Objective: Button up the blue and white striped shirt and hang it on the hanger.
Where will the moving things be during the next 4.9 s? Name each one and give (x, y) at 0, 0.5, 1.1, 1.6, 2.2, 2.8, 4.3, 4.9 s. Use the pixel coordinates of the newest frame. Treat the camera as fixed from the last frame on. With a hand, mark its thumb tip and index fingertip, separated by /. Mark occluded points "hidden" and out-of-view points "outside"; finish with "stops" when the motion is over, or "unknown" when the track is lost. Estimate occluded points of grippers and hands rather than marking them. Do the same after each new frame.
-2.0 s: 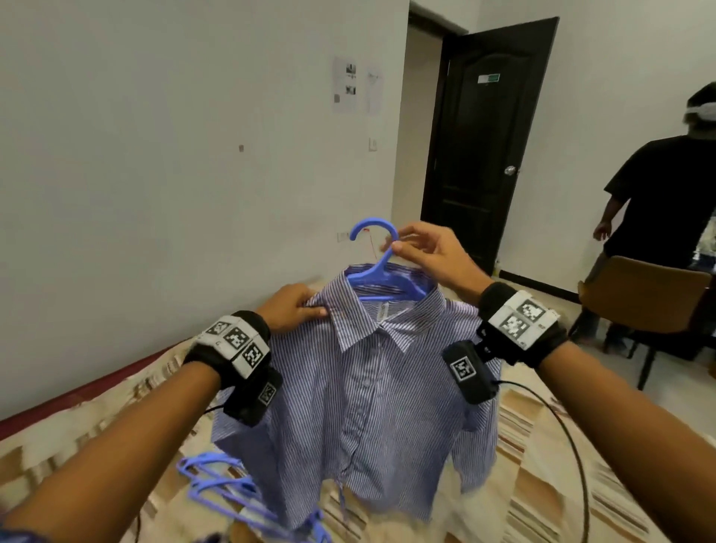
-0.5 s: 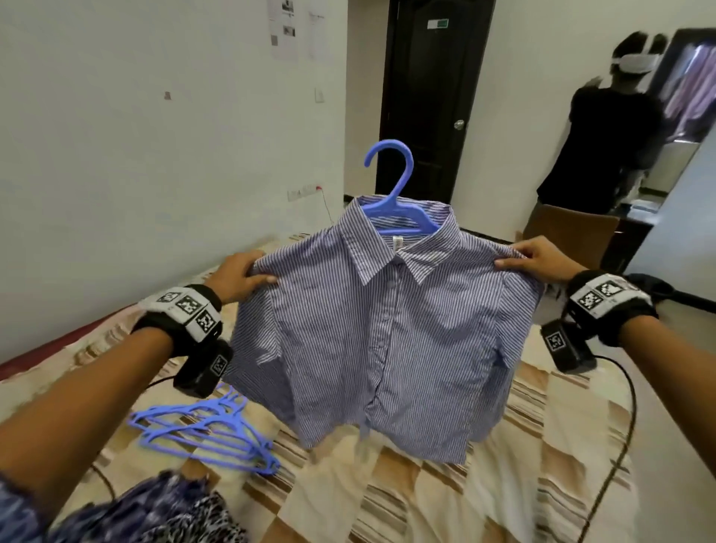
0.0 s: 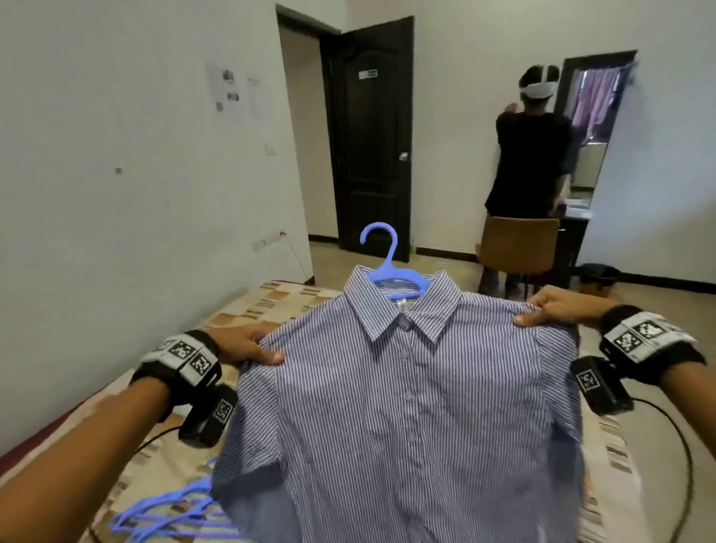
blue and white striped shirt: (405, 425) (411, 432) (427, 471) (425, 475) (425, 469) (422, 465) (429, 474) (430, 458)
blue plastic hanger: (388, 270) (382, 328) (414, 380) stops
left hand: (287, 360)/(293, 351) (332, 386)/(327, 367) outside/(367, 512) outside/(374, 507) outside outside (477, 535)/(466, 504) (481, 466)/(465, 438)
right hand: (511, 323)/(527, 331) (464, 356)/(471, 359) (450, 461)/(460, 448) outside/(469, 529) (439, 537)/(433, 504) outside (647, 507)/(649, 502) (651, 448)/(649, 432)

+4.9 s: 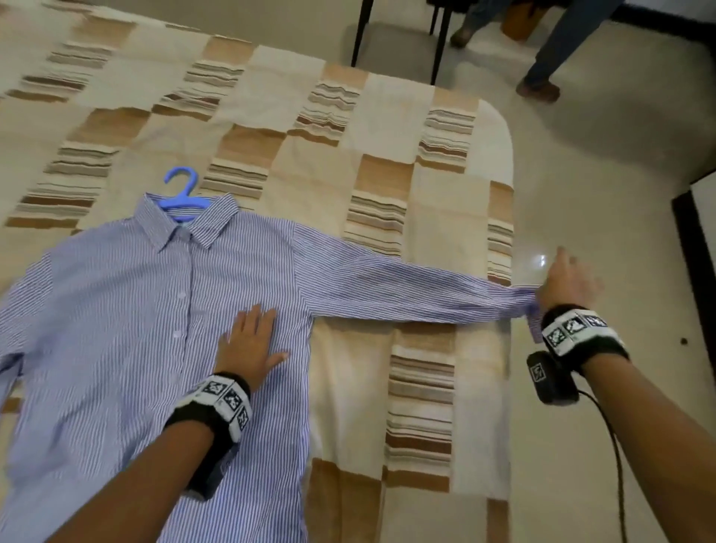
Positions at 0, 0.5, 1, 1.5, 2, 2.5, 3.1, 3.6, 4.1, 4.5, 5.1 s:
blue and white striped shirt: (173, 375) (207, 327) (218, 315) (229, 315) (218, 321) (210, 329) (235, 316) (218, 325) (193, 338) (174, 364) (170, 401)
left hand: (289, 351)/(268, 305) (305, 365)/(264, 301) (299, 368)/(261, 301) (295, 370)/(260, 301) (295, 365)/(258, 299) (325, 297)/(322, 266) (332, 323)/(326, 283) (379, 352)/(376, 304) (272, 370)/(248, 305) (274, 382)/(252, 309) (218, 469)/(208, 397)
right hand: (554, 286)/(560, 259) (361, 312)/(381, 278) (511, 306)/(512, 298) (519, 301)/(523, 288) (557, 335)/(546, 343) (350, 307)/(360, 276) (540, 328)/(528, 342) (526, 346)/(522, 348) (335, 310)/(348, 278) (468, 322)/(506, 311) (276, 401)/(302, 355)

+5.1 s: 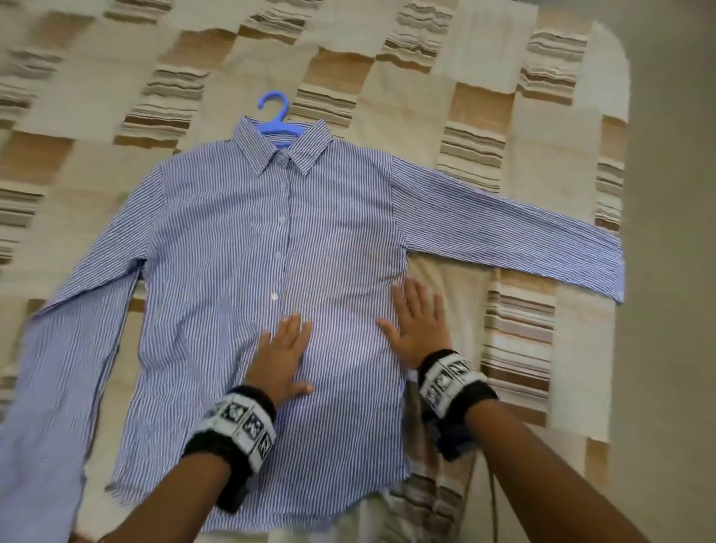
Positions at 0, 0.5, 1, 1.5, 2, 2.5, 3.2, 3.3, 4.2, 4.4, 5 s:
blue and white striped shirt: (274, 313) (272, 338) (264, 377) (260, 382) (258, 372) (256, 381) (257, 378) (257, 376) (268, 391) (271, 390) (273, 387)
left hand: (315, 382)/(304, 316) (314, 424)/(312, 368) (328, 523)/(334, 462) (143, 487)/(141, 444) (103, 480)/(118, 475) (60, 509)/(77, 495) (72, 500)/(83, 500) (72, 505)/(84, 504) (287, 473)/(282, 429) (280, 477)/(278, 432) (294, 530)/(299, 450)
right hand: (380, 320)/(394, 284) (402, 478)/(399, 445) (429, 501)/(445, 526) (290, 518)/(322, 465) (229, 505)/(239, 494) (246, 531)/(251, 518) outside/(213, 521) outside/(215, 519) (437, 504)/(435, 492) (446, 517)/(451, 540) (416, 507)/(428, 498)

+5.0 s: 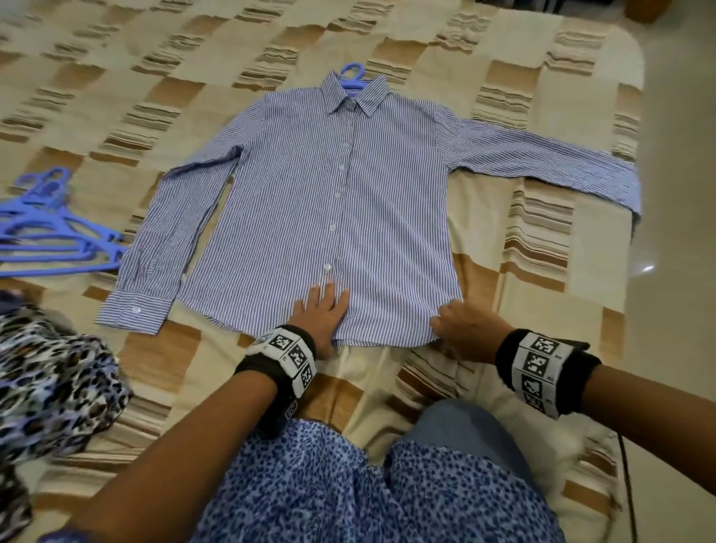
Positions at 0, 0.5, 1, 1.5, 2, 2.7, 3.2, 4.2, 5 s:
blue and white striped shirt: (336, 215) (338, 215) (338, 213) (339, 217) (340, 213) (343, 203) (323, 189) (282, 195) (275, 168)
left hand: (334, 350)/(345, 289) (350, 289)/(347, 284) (383, 309)/(369, 281) (384, 217)/(370, 185) (395, 192)/(367, 184) (399, 206)/(384, 189) (173, 252)/(149, 226) (103, 244)/(92, 249) (34, 256)/(19, 254)
right hand: (441, 331)/(452, 331) (411, 288)/(421, 279) (429, 309)/(442, 255) (452, 191)/(460, 139) (555, 156)/(556, 138) (400, 144)/(410, 118) (284, 194)/(278, 158) (220, 194)/(162, 170) (192, 201)/(179, 187)

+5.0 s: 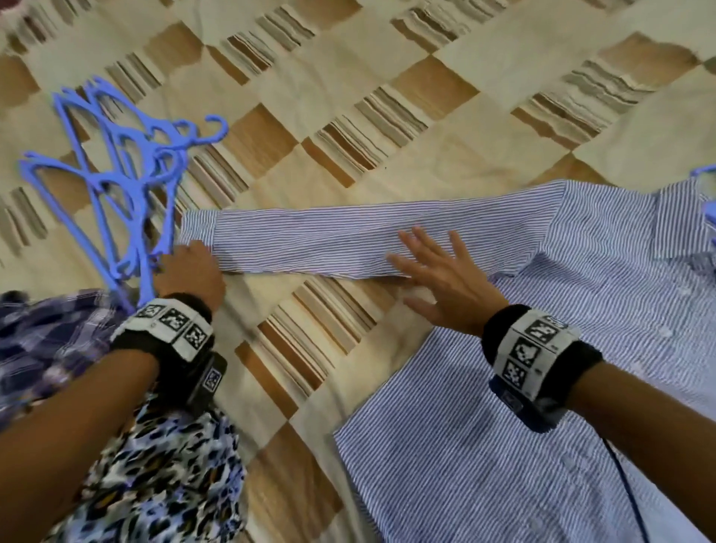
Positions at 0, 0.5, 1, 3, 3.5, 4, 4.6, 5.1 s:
blue and white striped shirt: (571, 381) (547, 341) (564, 324) (493, 274) (520, 275) (532, 283) (549, 304) (550, 279)
pile of blue plastic hangers: (121, 185) (121, 185) (121, 185) hidden (86, 144) hidden hidden hidden
left hand: (206, 268)/(193, 253) (198, 174)/(177, 180) (274, 182)/(239, 152) unknown
right hand: (403, 301)/(392, 262) (427, 230)/(456, 189) (350, 248)/(379, 191) (342, 246)/(380, 205) (344, 205)/(385, 168) (378, 155)/(421, 132) (492, 126)/(503, 127) (336, 146)/(355, 118)

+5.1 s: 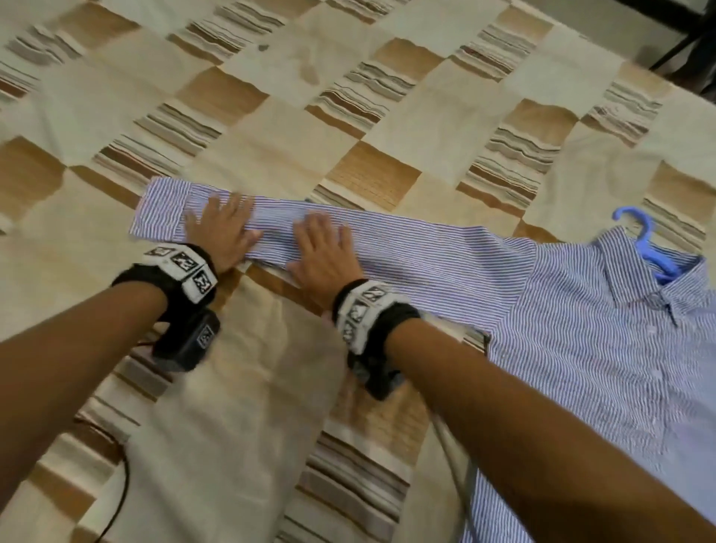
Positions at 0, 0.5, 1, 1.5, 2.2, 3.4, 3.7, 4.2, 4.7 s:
blue and white striped shirt: (610, 403) (638, 402) (627, 409) (664, 423) (629, 478) (641, 412) (654, 407) outside outside
left hand: (255, 230)/(246, 196) (250, 235)/(220, 197) (158, 201)/(133, 214) (188, 232)/(153, 216) (608, 411)/(553, 350) outside outside outside outside/(583, 492)
right hand: (290, 264)/(301, 225) (421, 276)/(441, 240) (407, 285)/(446, 237) (369, 299)/(400, 233) outside/(694, 374) outside outside outside outside

